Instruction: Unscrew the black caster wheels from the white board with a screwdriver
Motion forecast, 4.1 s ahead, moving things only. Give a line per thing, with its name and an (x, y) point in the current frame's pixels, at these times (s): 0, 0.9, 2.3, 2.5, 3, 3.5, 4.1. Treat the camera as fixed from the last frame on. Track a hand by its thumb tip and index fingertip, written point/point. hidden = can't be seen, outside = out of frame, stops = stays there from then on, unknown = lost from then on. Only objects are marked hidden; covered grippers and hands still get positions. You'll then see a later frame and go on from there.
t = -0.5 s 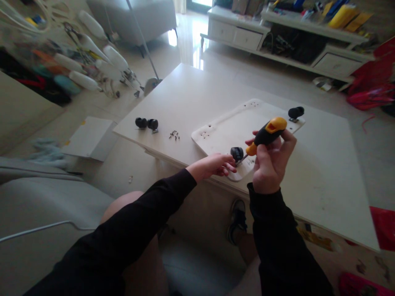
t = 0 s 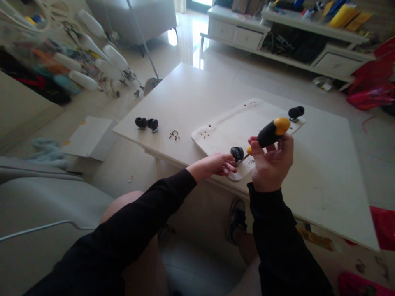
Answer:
right hand: (247, 143)/(269, 135) (246, 145)/(274, 132) (255, 143)/(272, 131) (246, 144)/(277, 135) stops

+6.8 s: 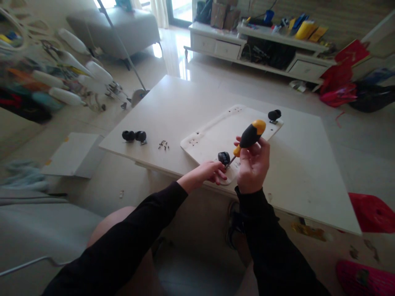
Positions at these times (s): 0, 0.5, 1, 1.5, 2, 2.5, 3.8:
black and yellow screwdriver: (246, 141) (244, 140) (244, 140) (247, 141) (259, 142) (266, 143) (282, 149)
left hand: (224, 167)/(226, 172) (224, 168)/(227, 173) (224, 167)/(226, 172) (224, 168)/(226, 173) (221, 173)/(221, 171) (200, 158)/(201, 159) (210, 159)/(213, 150)
right hand: (241, 149)/(251, 136) (235, 148)/(253, 136) (236, 149)/(249, 137) (235, 147)/(251, 138) (247, 144)/(265, 140) (258, 142)/(274, 143) (282, 146)/(294, 149)

